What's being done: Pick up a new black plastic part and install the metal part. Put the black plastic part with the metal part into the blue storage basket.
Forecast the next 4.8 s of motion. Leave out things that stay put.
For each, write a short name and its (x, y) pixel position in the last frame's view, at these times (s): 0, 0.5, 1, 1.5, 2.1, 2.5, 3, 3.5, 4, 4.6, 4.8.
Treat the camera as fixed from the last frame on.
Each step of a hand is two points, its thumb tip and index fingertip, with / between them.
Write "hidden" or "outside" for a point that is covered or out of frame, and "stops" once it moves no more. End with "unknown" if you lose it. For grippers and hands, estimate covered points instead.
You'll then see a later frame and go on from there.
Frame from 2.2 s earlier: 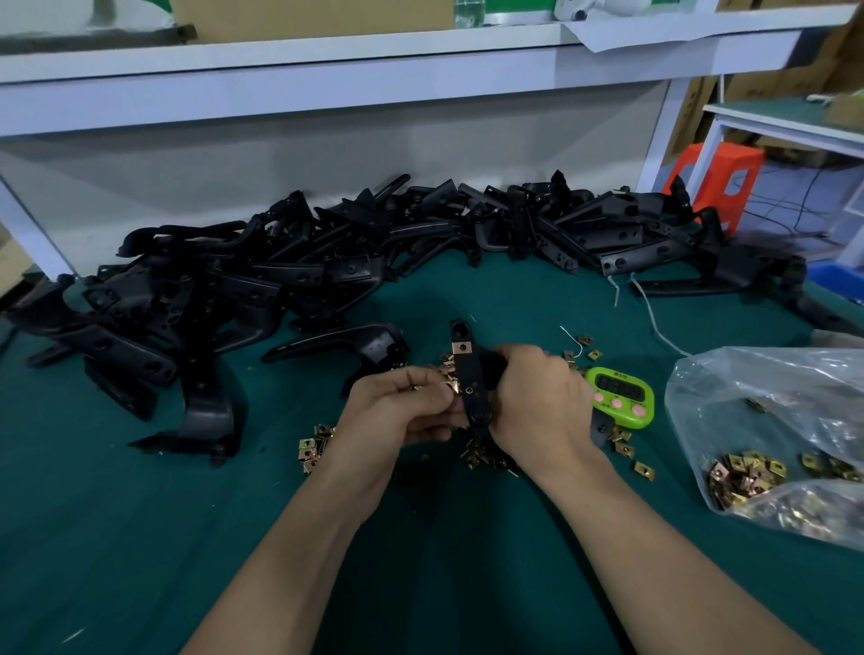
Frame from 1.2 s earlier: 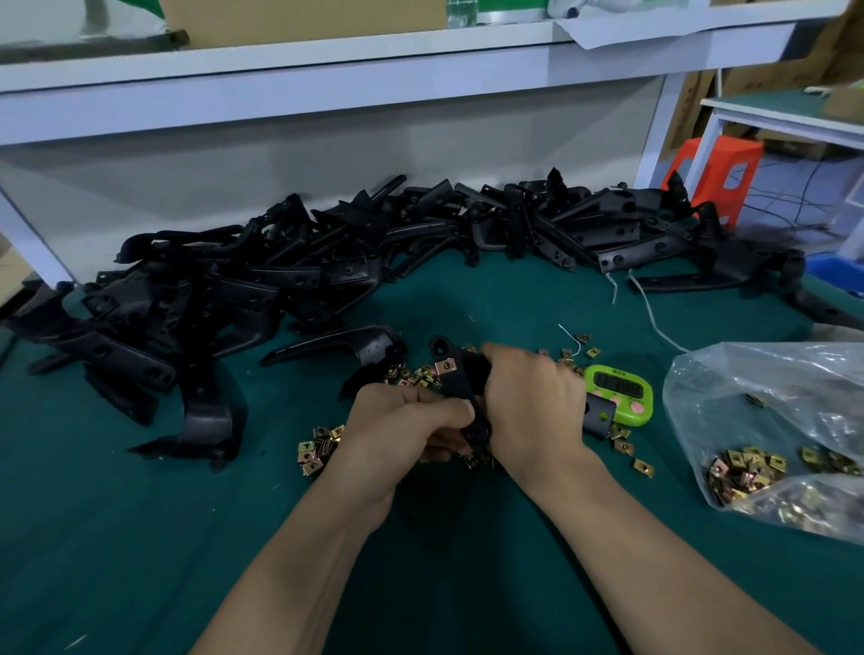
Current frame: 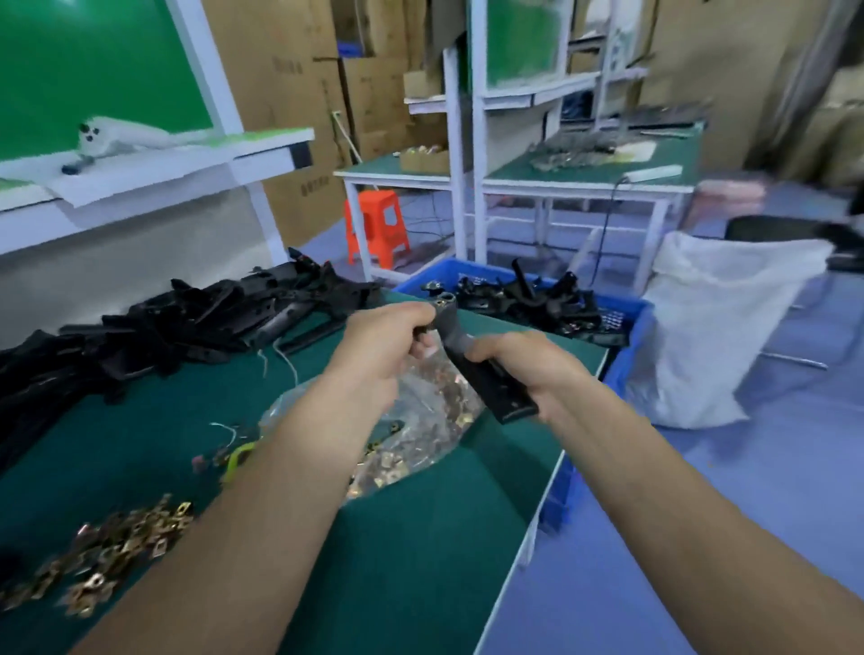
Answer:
black plastic bracket: outside outside outside outside outside (25, 540) outside outside outside (0, 614) outside
left hand: (432, 314)/(431, 314) (346, 281)/(353, 255) (56, 486)/(72, 461) outside outside outside outside outside outside outside outside
right hand: (463, 363)/(460, 364) (438, 312)/(428, 323) (131, 434)/(107, 454) outside (6, 545)/outside (20, 550)/(18, 533) (44, 516)/(85, 479) (52, 598)/outside (63, 579)/(46, 562) (63, 604)/(70, 591) outside

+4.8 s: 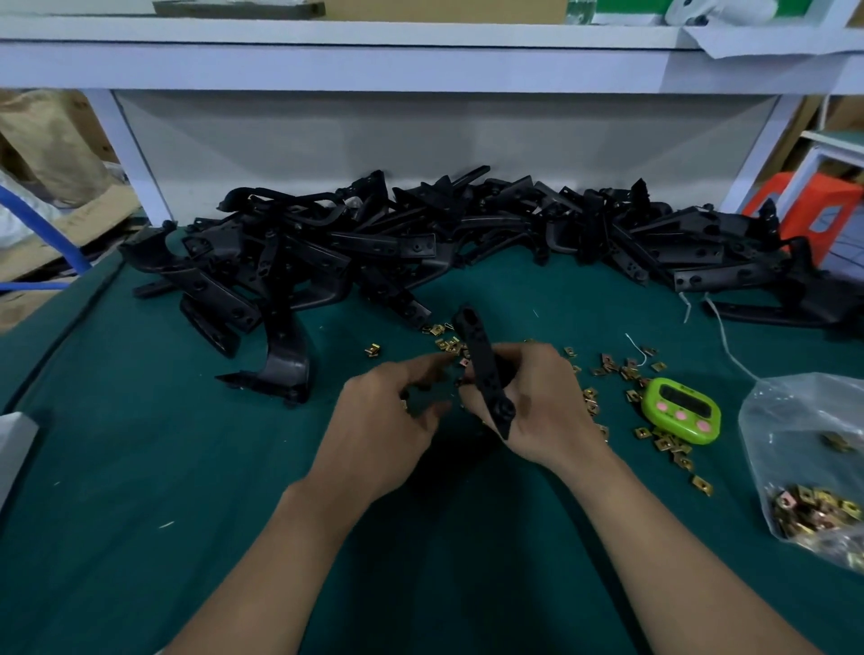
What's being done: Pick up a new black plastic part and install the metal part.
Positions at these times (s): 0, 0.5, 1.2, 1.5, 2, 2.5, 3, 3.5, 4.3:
black plastic bracket: (487, 370) (497, 372) (502, 361) (483, 374) (496, 362) (497, 378) (495, 384) (495, 384) (484, 385)
left hand: (442, 403)/(457, 353) (401, 368)/(412, 386) (449, 398)/(441, 416) (433, 410)/(448, 398) (440, 399)/(450, 405) (424, 380)/(438, 365) (427, 362)/(437, 354) (430, 371)/(431, 367) (455, 403)/(461, 402)
right hand: (472, 390)/(473, 395) (500, 393)/(505, 389) (476, 386)/(466, 383) (453, 406)/(466, 410) (459, 400)/(463, 398) (504, 400)/(489, 390) (502, 394)/(490, 352) (503, 400)/(493, 367) (509, 394)/(493, 374)

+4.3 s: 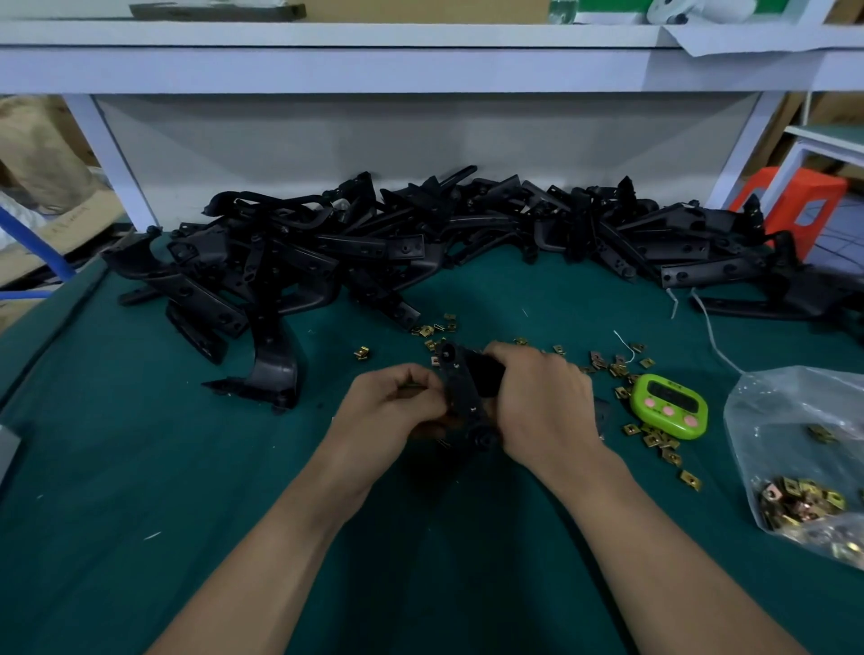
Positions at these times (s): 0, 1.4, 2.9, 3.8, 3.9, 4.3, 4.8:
black plastic bracket: (471, 386) (481, 389) (459, 410) (505, 376) (506, 374) (500, 381) (500, 378)
brass metal clip: hidden (450, 386) (443, 392) (489, 354) stops
left hand: (444, 404)/(449, 403) (440, 387)/(447, 399) (444, 386)/(437, 415) (456, 415)/(463, 390) (451, 417)/(455, 394) (474, 420)/(472, 410) (427, 373)/(444, 379)
right hand: (498, 394)/(482, 374) (528, 383)/(505, 383) (484, 401)/(457, 386) (530, 397)/(509, 365) (529, 396)/(508, 358) (523, 393)/(503, 360) (524, 389)/(507, 366)

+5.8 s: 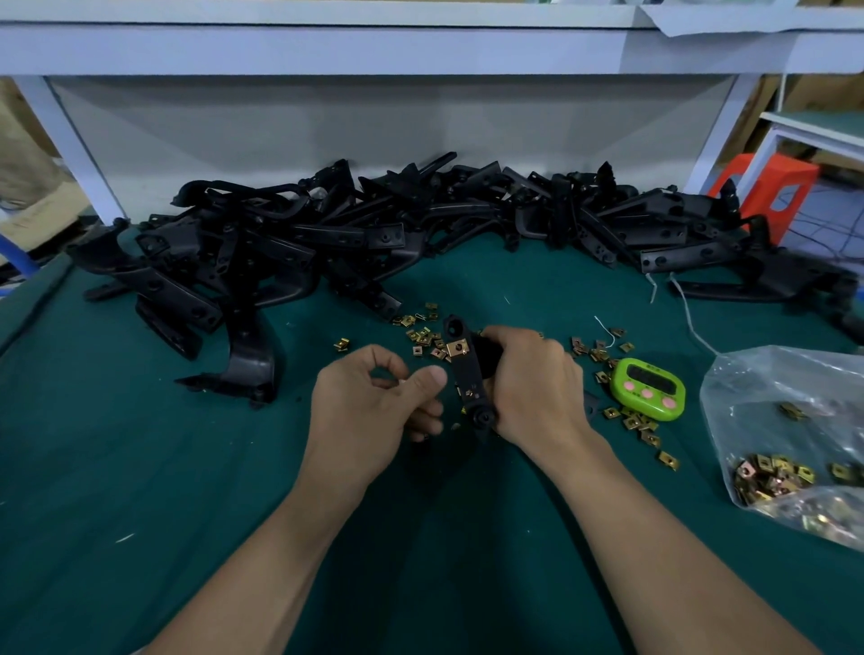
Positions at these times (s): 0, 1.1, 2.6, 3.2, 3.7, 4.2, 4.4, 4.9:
black plastic bracket: (473, 369) (473, 371) (469, 369) (465, 370) (450, 378) (445, 379) (444, 381) (516, 330)
brass metal clip: (458, 347) (459, 347) (454, 343) (444, 352) (432, 361) (428, 364) (426, 365) (504, 302)
brass metal clip: hidden (438, 385) (467, 390) (476, 399) (444, 408) stops
left hand: (438, 367)/(404, 384) (430, 390)/(448, 367) (458, 391)/(475, 372) (466, 400)/(473, 402) (441, 408)/(439, 410) (431, 417)/(428, 417) (429, 418)/(428, 419) (387, 388)/(394, 384)
right hand: (493, 376)/(476, 351) (492, 382)/(472, 342) (496, 384)/(471, 348) (513, 367)/(499, 364) (490, 387)/(479, 381) (477, 394)/(463, 378) (475, 396)/(463, 382) (536, 350)/(528, 328)

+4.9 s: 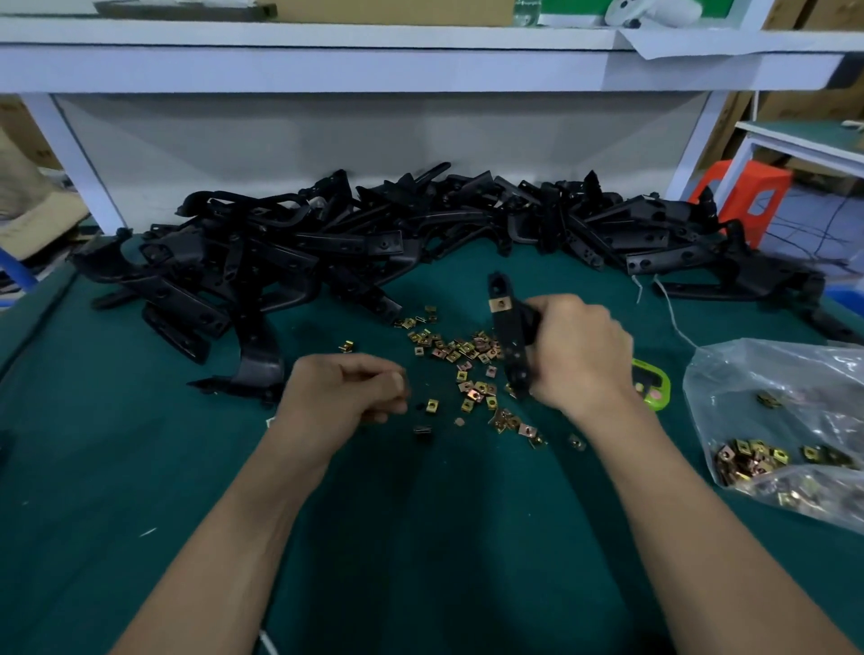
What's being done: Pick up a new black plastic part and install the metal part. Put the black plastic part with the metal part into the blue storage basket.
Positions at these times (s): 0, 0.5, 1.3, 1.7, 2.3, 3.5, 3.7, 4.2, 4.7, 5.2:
black plastic bracket: (513, 330) (463, 368) (457, 360) (444, 376) (483, 350) hidden hidden hidden hidden hidden
black plastic bracket: (366, 294) (366, 294) (366, 294) (366, 294) (366, 294) hidden hidden hidden (351, 271) (353, 262)
brass metal clip: (501, 304) (447, 347) (438, 338) (422, 361) (461, 323) hidden hidden hidden hidden hidden
brass metal clip: (447, 402) (449, 398) (444, 377) (446, 398) (484, 367) hidden hidden hidden hidden hidden
left hand: (394, 386)/(402, 382) (458, 413)/(458, 387) (445, 383)/(445, 369) (450, 402)/(452, 395) (476, 370)/(488, 345) outside (750, 266)/(823, 240) (406, 277)/(413, 282) (382, 366)/(382, 346) (364, 371)/(386, 346)
right hand: (532, 348)/(524, 327) (492, 381)/(480, 359) (511, 375)/(489, 355) (485, 398)/(476, 375) (507, 371)/(512, 349) outside outside/(852, 300) (504, 273)/(495, 271) (343, 285)/(367, 265) (394, 300)/(361, 243)

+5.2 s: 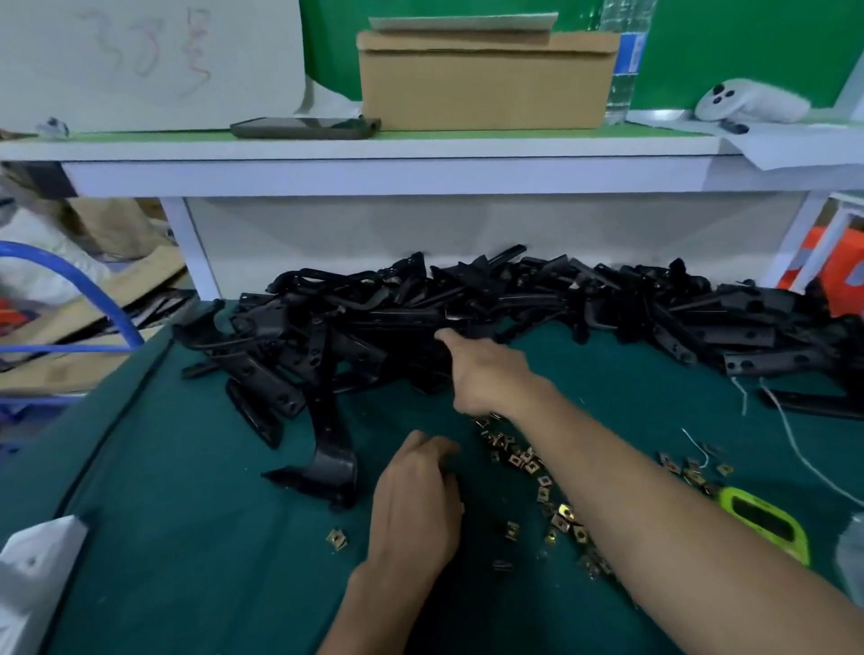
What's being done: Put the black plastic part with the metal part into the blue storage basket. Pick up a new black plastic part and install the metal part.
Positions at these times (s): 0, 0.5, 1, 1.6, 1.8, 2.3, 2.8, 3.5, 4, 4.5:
black plastic bracket: (435, 362) (557, 413) (554, 442) (552, 457) (551, 457) (562, 440) (547, 454) (536, 456) (519, 455) (570, 416)
brass metal clip: hidden hidden (500, 466) (508, 479) (510, 483) (517, 494) (516, 526) hidden hidden hidden
left hand: (436, 476)/(460, 449) (445, 464)/(468, 450) (498, 479)/(494, 458) (509, 493)/(496, 482) (506, 493)/(499, 494) (518, 501)/(516, 489) (513, 530)/(508, 519) (454, 489)/(470, 464) (478, 507)/(495, 505) (522, 514)/(534, 505)
right hand: (468, 394)/(437, 331) (551, 463)/(569, 484) (548, 493)/(547, 477) (502, 509)/(520, 512) (503, 514)/(517, 514) (511, 503)/(519, 496) (519, 541)/(525, 529) (554, 506)/(583, 503) (534, 506)/(567, 503) (577, 469)/(604, 487)

